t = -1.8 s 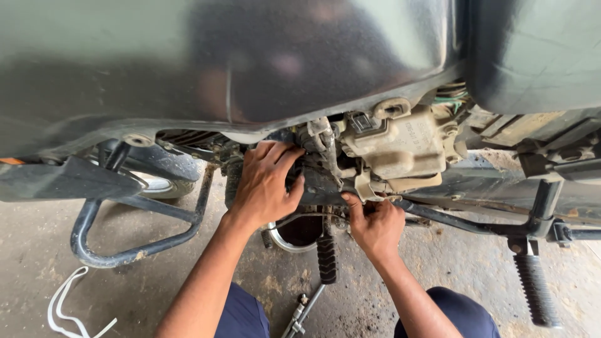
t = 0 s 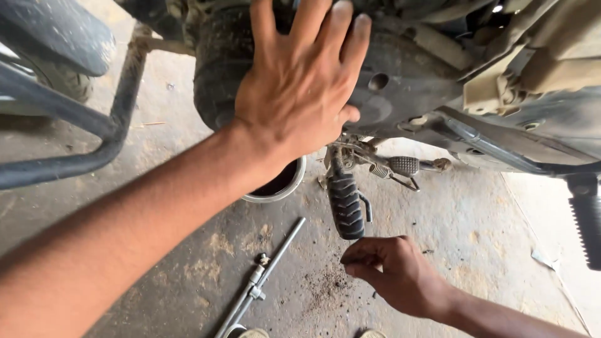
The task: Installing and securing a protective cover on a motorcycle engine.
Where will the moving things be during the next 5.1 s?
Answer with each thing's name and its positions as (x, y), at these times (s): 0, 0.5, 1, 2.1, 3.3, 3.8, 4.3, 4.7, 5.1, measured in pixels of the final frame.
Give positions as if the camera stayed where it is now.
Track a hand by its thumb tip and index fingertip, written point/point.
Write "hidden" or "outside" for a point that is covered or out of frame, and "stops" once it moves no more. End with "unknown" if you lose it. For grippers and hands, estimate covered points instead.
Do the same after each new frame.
black engine sprocket cover: (394, 89) (384, 112) (387, 107) (350, 135) hidden hidden hidden hidden (332, 196)
small metal bolt: (346, 266) (359, 278) (404, 132) hidden hidden hidden hidden hidden hidden
small metal bolt: hidden hidden hidden hidden outside outside outside outside (366, 309)
left hand: (352, 114)/(356, 18) (357, 113)/(344, 51) (355, 119)/(360, 34) (359, 141)/(358, 67) outside outside outside outside (356, 321)/(347, 294)
right hand: (352, 270)/(348, 262) (374, 290)/(365, 283) (423, 171)/(425, 165) (384, 90)/(388, 66) unknown

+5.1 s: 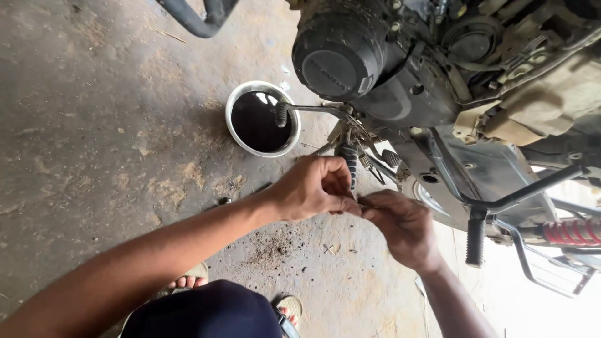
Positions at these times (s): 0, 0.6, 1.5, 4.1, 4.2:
left hand: (354, 209)/(344, 199) (317, 195)/(310, 192) (314, 201)/(307, 199) outside outside
right hand: (366, 213)/(362, 207) (371, 130)/(370, 128) (379, 129)/(369, 125) (306, 194)/(300, 188) (313, 203)/(306, 198)

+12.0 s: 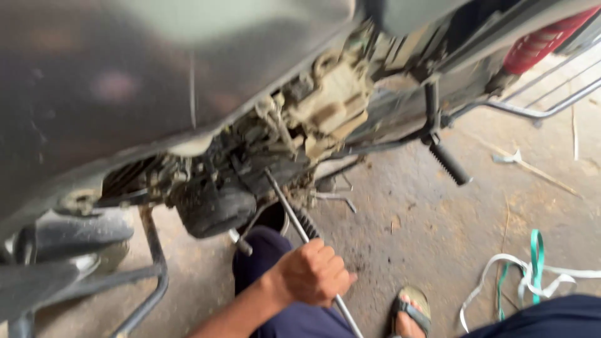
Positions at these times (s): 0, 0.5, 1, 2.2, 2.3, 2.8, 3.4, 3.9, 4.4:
steel T-wrench with socket handle: (315, 253) (315, 251) (333, 271) (315, 261) (313, 261) (313, 263) (317, 258) (317, 261) (311, 258)
left hand: (352, 275)/(325, 278) (349, 270)/(327, 275) (349, 269)/(331, 276) (339, 272)/(327, 279) (339, 266)/(323, 274) (346, 275)/(334, 279) (340, 275)/(332, 275) (346, 274)/(333, 276) (353, 277)/(341, 281)

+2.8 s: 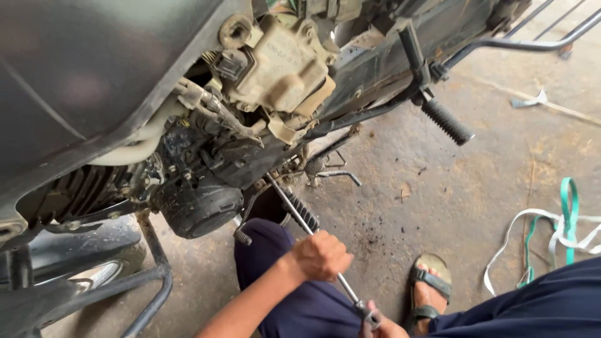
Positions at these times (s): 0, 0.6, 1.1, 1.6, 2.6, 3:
right hand: (377, 305)/(364, 319) (378, 315)/(382, 305) (376, 313)/(373, 313) (375, 311)/(369, 324) (374, 300)/(373, 329) (369, 318)/(371, 297)

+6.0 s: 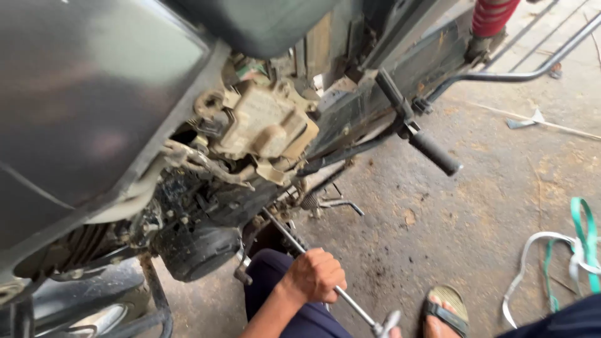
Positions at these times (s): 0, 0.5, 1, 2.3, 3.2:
steel T-wrench with socket handle: (324, 273) (325, 264) (331, 257) (310, 270) (316, 267)
left hand: (340, 279)/(327, 282) (335, 255)/(324, 264) (340, 245)/(330, 255) (336, 257)/(319, 254) (335, 255)/(323, 259)

